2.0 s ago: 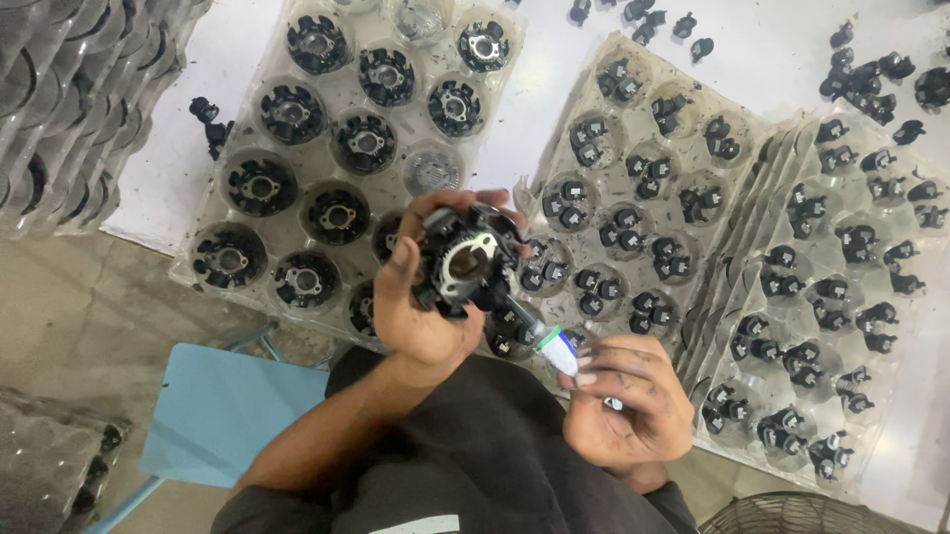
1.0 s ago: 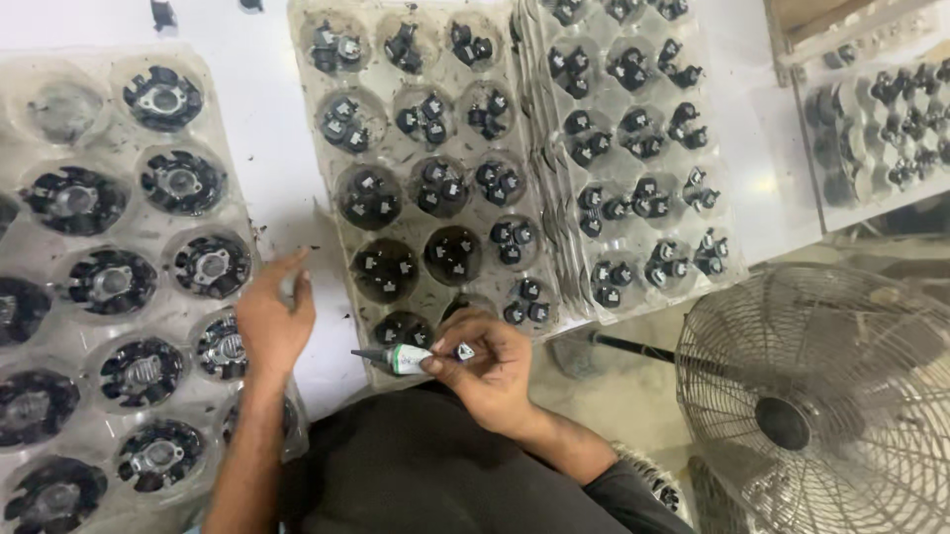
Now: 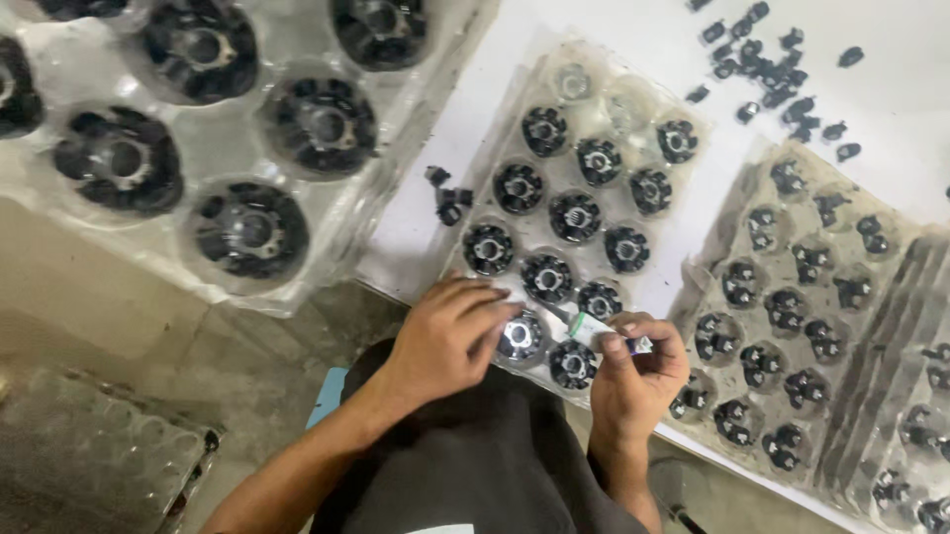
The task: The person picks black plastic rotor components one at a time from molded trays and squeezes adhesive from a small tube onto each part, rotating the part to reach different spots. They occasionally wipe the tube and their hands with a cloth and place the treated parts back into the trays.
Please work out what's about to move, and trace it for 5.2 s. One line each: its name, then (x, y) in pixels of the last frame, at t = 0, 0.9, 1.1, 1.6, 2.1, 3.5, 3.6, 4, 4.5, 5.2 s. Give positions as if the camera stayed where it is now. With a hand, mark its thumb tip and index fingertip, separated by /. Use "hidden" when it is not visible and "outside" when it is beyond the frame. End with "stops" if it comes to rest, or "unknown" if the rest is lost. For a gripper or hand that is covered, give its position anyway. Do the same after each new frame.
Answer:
small adhesive tube: (592, 331) (479, 218) (373, 186) (155, 165) outside outside outside (101, 268) (393, 304) (530, 357)
stained grey cloth: hidden hidden (88, 41) (88, 41) (91, 45) outside outside outside (277, 236) (470, 287)
left hand: (502, 321)/(515, 304) outside outside (51, 72)/(39, 53) (55, 16)/(67, 12) outside outside outside (363, 258)/(371, 254) (545, 323)/(547, 314)
right hand: (608, 339)/(631, 336) (506, 213)/(518, 210) (380, 191)/(413, 178) (152, 174)/(145, 180) outside outside outside (129, 282)/(116, 261) (378, 317)/(361, 316) (531, 367)/(502, 367)

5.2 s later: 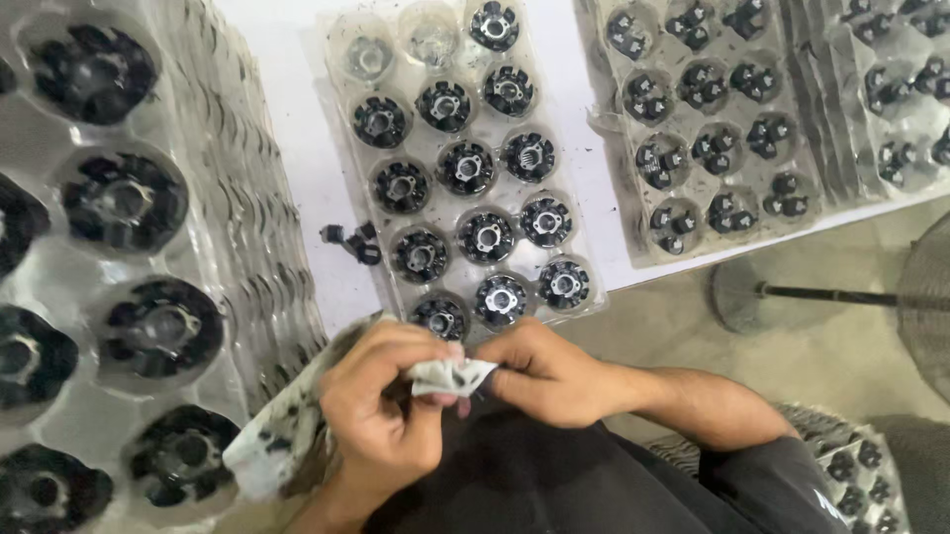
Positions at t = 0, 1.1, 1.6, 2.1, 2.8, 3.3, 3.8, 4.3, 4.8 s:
small adhesive tube: (478, 372) (766, 253) (701, 260) (664, 234) (708, 206) (695, 209) (703, 189) (680, 194) (670, 206)
stained grey cloth: (364, 389) (629, 240) (569, 254) (531, 196) (618, 193) (608, 192) (584, 182) (600, 189) (582, 197)
left hand: (447, 362)/(445, 352) (674, 238)/(661, 235) (586, 245)/(610, 243) (572, 215)/(579, 207) (747, 199)/(713, 194) (739, 185)/(732, 177) (730, 188)/(761, 174) (679, 175)/(681, 162) (673, 183)/(669, 175)
right hand: (484, 382)/(462, 400) (795, 298)/(779, 252) (867, 273)/(836, 261) (773, 242)/(760, 211) (727, 221)/(707, 199) (713, 210)/(696, 191) (716, 184)/(698, 169) (695, 196)/(684, 186) (672, 221)/(675, 212)

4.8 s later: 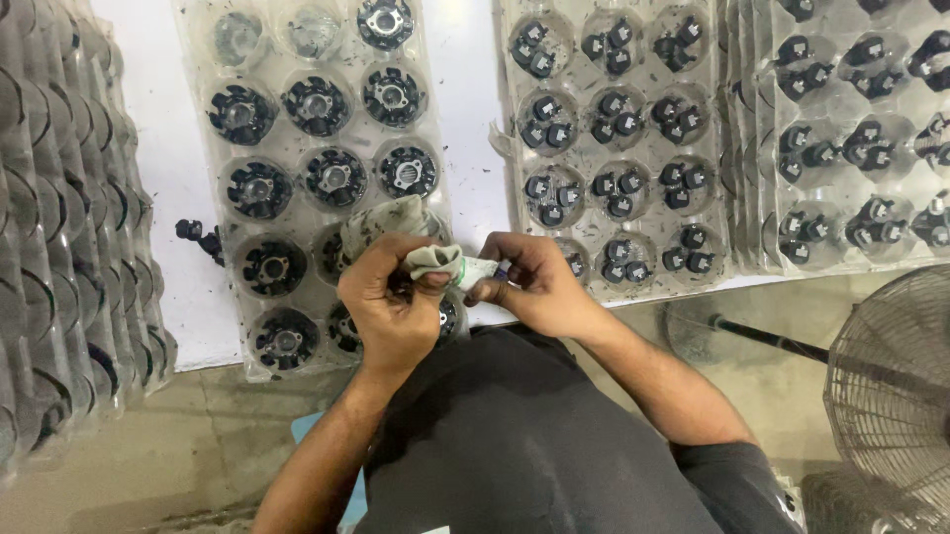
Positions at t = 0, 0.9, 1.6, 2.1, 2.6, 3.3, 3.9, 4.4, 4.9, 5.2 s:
small adhesive tube: (478, 270) (472, 268) (430, 239) (522, 264) (579, 225) (612, 197) (642, 270) (618, 298) (625, 297) (630, 296)
stained grey cloth: (401, 240) (445, 264) (232, 363) (191, 279) (205, 309) stops
black plastic rotor: (393, 96) (393, 96) (393, 96) (393, 96) (393, 96) (371, 73) (497, 207) (524, 235) stops
left hand: (438, 259)/(429, 250) (443, 274)/(441, 270) (132, 352)/(106, 346) (202, 269)/(190, 235) (363, 112)/(366, 91) (383, 84)/(356, 70) (470, 221)/(486, 159) (514, 264)/(527, 215) (513, 259)/(525, 216) (505, 252)/(518, 210)
right hand: (477, 288)/(482, 278) (479, 269)/(489, 265) (445, 239)/(461, 227) (534, 267)/(548, 259) (590, 223)/(600, 216) (628, 197)/(641, 190) (653, 292)/(689, 283) (612, 336)/(656, 322) (622, 346)/(667, 324) (627, 331)/(670, 326)

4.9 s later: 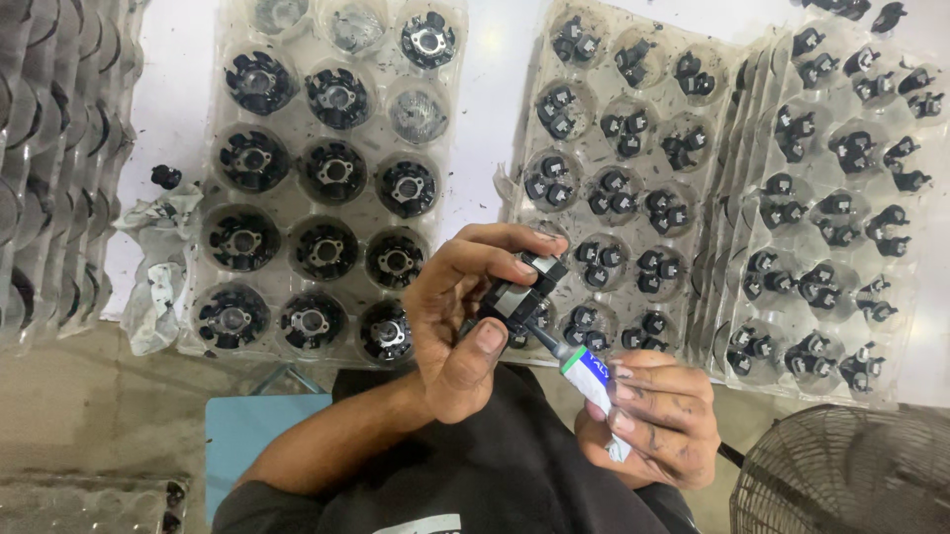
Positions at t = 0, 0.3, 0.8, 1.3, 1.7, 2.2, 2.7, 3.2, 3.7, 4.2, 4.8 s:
small adhesive tube: (588, 377) (593, 377) (594, 378) (622, 379) (599, 367) (607, 358) (611, 359) (596, 332) (558, 332) (463, 315) (373, 374)
black plastic rotor: (517, 297) (515, 293) (509, 285) (514, 284) (516, 282) (519, 282) (525, 285) (400, 129) (421, 117) stops
black plastic rotor: (427, 39) (427, 39) (427, 39) (427, 39) (427, 39) (427, 39) (427, 39) (427, 39) (427, 39) (438, 50) (347, 161)
left hand: (500, 322)/(520, 282) (494, 313)/(515, 274) (441, 267)/(500, 227) (445, 252)/(528, 230) (457, 249)/(537, 234) (462, 245)/(539, 232) (469, 248)/(543, 238) (370, 97)/(381, 96) (433, 63)/(424, 48) (457, 66)/(439, 38) (329, 146)/(350, 124)
right hand: (574, 423)/(620, 414) (581, 409)/(623, 417) (583, 402)/(624, 415) (594, 422)/(659, 424) (583, 389)/(637, 413) (596, 371)/(640, 403) (605, 372)/(648, 400) (601, 337)/(638, 365) (566, 337)/(594, 354) (468, 321)/(483, 341) (370, 387)/(392, 407)

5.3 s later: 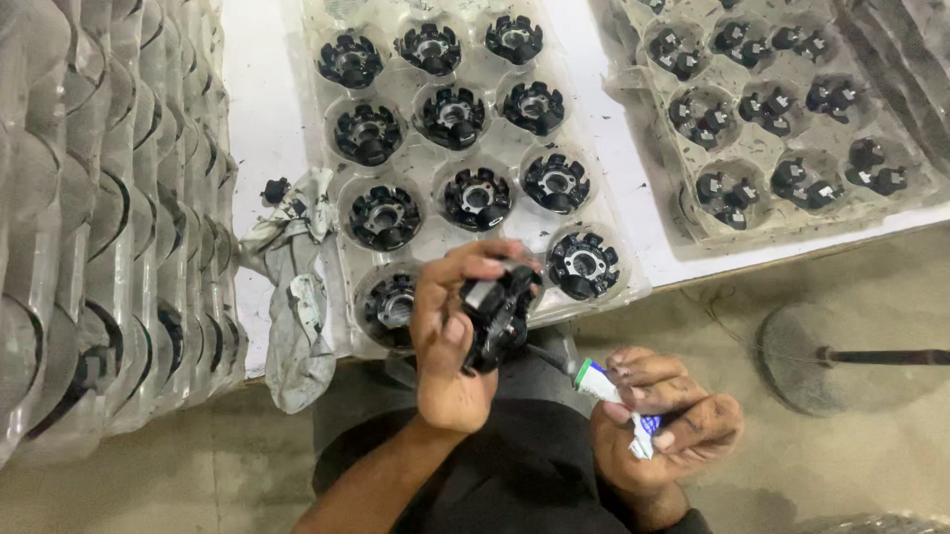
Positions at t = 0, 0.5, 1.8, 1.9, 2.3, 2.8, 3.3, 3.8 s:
small adhesive tube: (601, 386) (579, 406) (602, 384) (593, 392) (573, 405) (569, 398) (571, 397) (568, 384)
black plastic rotor: (497, 314) (419, 360) (444, 326) (449, 326) (450, 326) (452, 326) (459, 324) (465, 324)
left hand: (458, 317)/(491, 265) (460, 377)/(489, 323) (417, 317)/(463, 275) (418, 314)/(467, 277) (424, 311)/(486, 280) (429, 313)/(481, 287) (430, 311)/(486, 286) (431, 305)/(486, 282)
right hand: (616, 404)/(670, 428) (588, 429)/(649, 452) (610, 403)/(657, 412) (599, 431)/(641, 426) (567, 429)/(611, 442) (558, 422)/(604, 440) (567, 422)/(606, 438) (582, 411)/(619, 421)

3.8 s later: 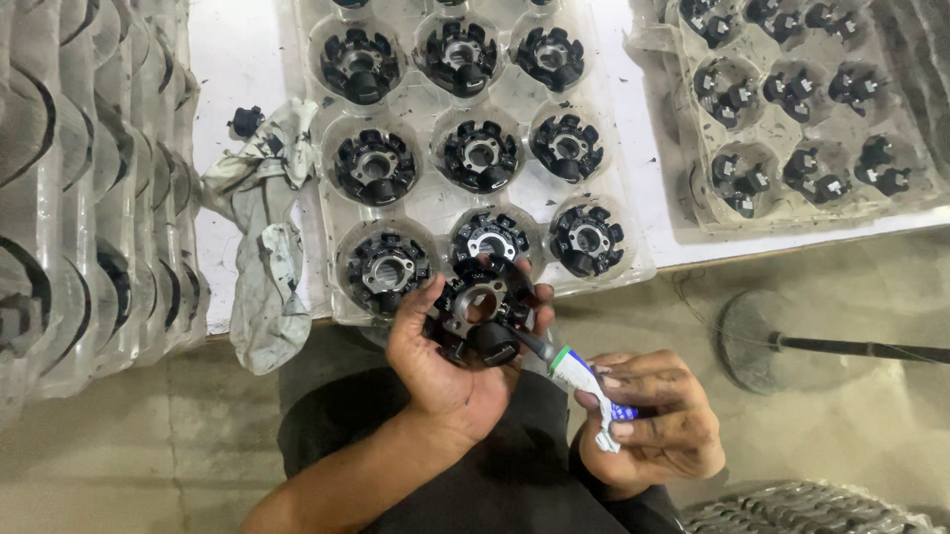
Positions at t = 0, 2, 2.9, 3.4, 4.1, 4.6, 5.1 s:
small adhesive tube: (576, 374) (639, 238) (544, 335) (414, 358) (369, 342) (381, 347) (384, 349)
stained grey cloth: (264, 230) (264, 230) (264, 230) (250, 238) (296, 306) (283, 299) (268, 327)
black plastic rotor: (482, 309) hidden hidden outside outside outside hidden
right hand: (590, 405)/(627, 417) (646, 237)/(659, 263) (561, 352)/(595, 357) (431, 358)/(471, 363) (382, 339)/(419, 344) (363, 351)/(398, 347) (390, 358)/(395, 340)

